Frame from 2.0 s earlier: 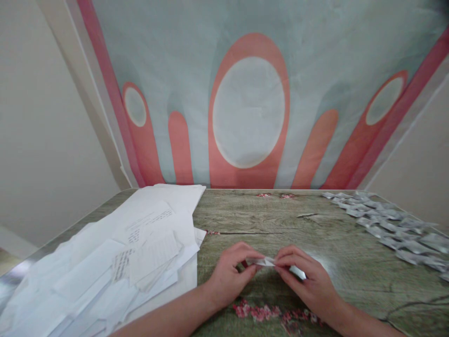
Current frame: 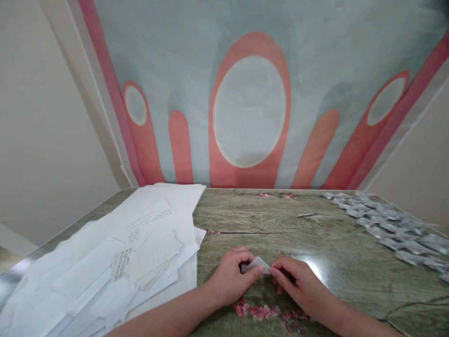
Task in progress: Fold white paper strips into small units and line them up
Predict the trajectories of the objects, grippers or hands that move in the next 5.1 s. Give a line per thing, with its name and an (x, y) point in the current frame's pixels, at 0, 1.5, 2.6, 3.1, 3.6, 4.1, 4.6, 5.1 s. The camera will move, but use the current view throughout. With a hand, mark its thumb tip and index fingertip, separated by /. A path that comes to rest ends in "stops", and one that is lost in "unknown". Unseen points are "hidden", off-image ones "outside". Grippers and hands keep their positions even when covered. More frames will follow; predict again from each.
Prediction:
small folded white paper: (258, 266) (265, 255) (265, 255) (265, 257) (263, 262) (265, 252) (265, 255) (264, 257)
left hand: (262, 270)/(259, 276) (256, 254)/(259, 271) (258, 259)/(260, 270) (258, 260)/(258, 272) (260, 266)/(261, 264) (260, 272)/(255, 244) (258, 266)/(254, 248) (258, 270)/(263, 257)
right hand: (272, 271)/(274, 282) (276, 261)/(277, 273) (275, 258)/(280, 273) (274, 262)/(276, 276) (272, 266)/(277, 284) (273, 257)/(277, 272) (273, 258)/(279, 274) (273, 260)/(279, 276)

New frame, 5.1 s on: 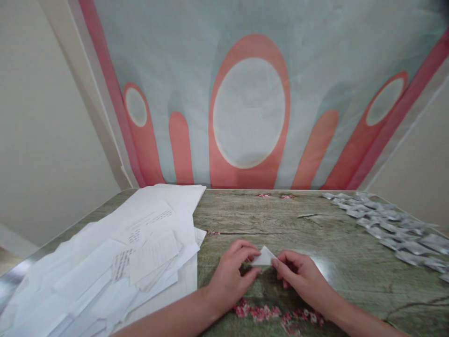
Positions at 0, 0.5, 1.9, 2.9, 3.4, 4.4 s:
small folded white paper: (264, 257) (263, 260) (264, 262) (264, 262) (266, 264) (262, 270)
right hand: (273, 261)/(280, 277) (272, 265)/(280, 281) (269, 270)/(264, 262) (269, 270)/(264, 262) (277, 268)/(263, 258) (276, 270)/(261, 267)

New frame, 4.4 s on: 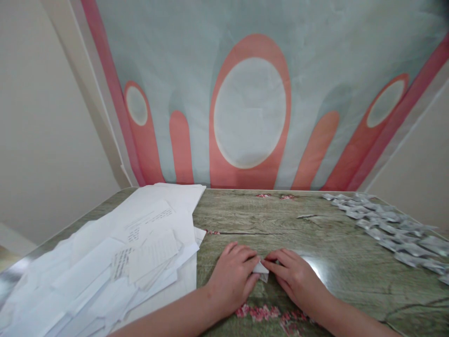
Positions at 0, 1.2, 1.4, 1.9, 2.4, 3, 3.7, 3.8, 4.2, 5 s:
left hand: (259, 277)/(266, 263) (262, 285)/(264, 270) (262, 282)/(264, 270) (258, 275)/(261, 271) (256, 272)/(255, 274) (257, 272)/(254, 275) (257, 273)/(257, 273) (257, 274)/(256, 273) (255, 268)/(254, 269) (255, 270)/(253, 272)
right hand: (276, 270)/(260, 266) (276, 279)/(263, 268) (273, 277)/(263, 271) (271, 273)/(262, 272) (271, 273)/(265, 277) (269, 272)/(264, 276) (268, 267)/(268, 276) stops

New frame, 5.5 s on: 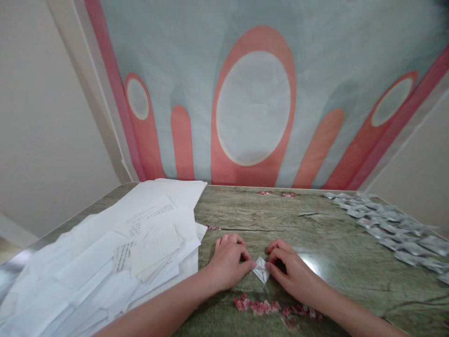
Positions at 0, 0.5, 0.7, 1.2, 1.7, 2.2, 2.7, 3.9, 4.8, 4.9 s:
left hand: (255, 266)/(251, 267) (254, 266)/(250, 260) (254, 267)/(254, 252) (261, 273)/(263, 265) (260, 280)/(262, 266) (260, 281)/(262, 265) (260, 283)/(264, 264) (256, 294)/(259, 269) (255, 292)/(260, 270) (255, 287)/(260, 272)
right hand: (271, 265)/(272, 271) (270, 265)/(273, 270) (270, 265)/(272, 270) (270, 264)/(272, 268) (276, 270)/(264, 267) (277, 276)/(267, 274) (280, 274)/(268, 274) (279, 278)/(266, 270) (275, 276)/(265, 273) (276, 275)/(266, 270)

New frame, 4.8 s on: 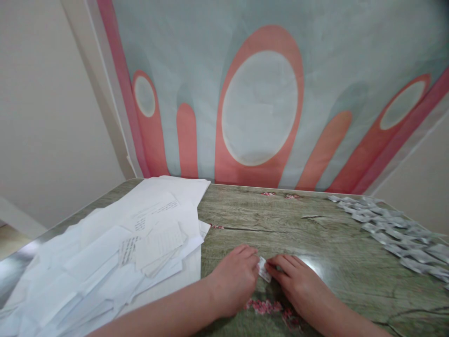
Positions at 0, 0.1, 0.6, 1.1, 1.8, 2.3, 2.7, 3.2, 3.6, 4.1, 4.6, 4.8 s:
small folded white paper: (264, 269) (264, 268) (265, 266) (268, 272) (272, 266) (273, 262) (269, 262) (267, 264) (265, 261) stops
left hand: (257, 291)/(262, 269) (257, 286)/(262, 271) (260, 272)/(263, 268) (264, 275)/(267, 271) (270, 284)/(267, 267) (263, 267)/(269, 265) (260, 264)/(265, 267) (261, 266)/(263, 268) (255, 261)/(258, 263) (260, 266)/(260, 266) (260, 262)/(259, 264) (260, 260)/(259, 262)
right hand: (277, 277)/(267, 273) (278, 275)/(267, 270) (279, 274)/(267, 268) (277, 275)/(267, 269) (271, 273)/(261, 258) (276, 266)/(272, 255) (275, 267)/(274, 271) (275, 267)/(273, 272) (277, 264)/(273, 267) (275, 264)/(271, 268) (272, 263)/(270, 270) (271, 262)/(272, 269)

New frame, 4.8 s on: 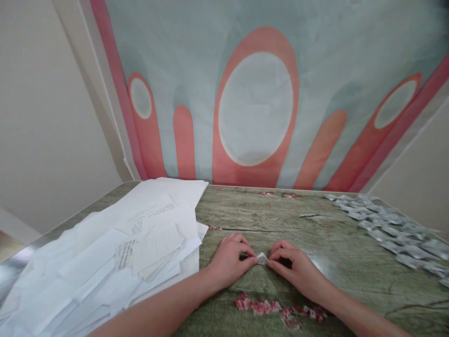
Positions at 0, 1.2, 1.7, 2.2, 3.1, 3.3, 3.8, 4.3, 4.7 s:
small folded white paper: (262, 258) (261, 261) (260, 263) (260, 263) (264, 265) stops
left hand: (258, 261)/(257, 262) (258, 264)/(256, 263) outside (287, 306)/(290, 294) (262, 266)/(256, 267) (262, 266)/(256, 267) (261, 270)/(259, 267) (266, 277)/(263, 278) (267, 278)/(265, 279)
right hand: (269, 262)/(271, 269) (266, 266)/(266, 270) (267, 268)/(263, 269) (266, 268)/(264, 272) (269, 262)/(272, 270) (269, 264)/(273, 272) (269, 269)/(269, 272) (272, 273)/(265, 275) (274, 275)/(268, 278)

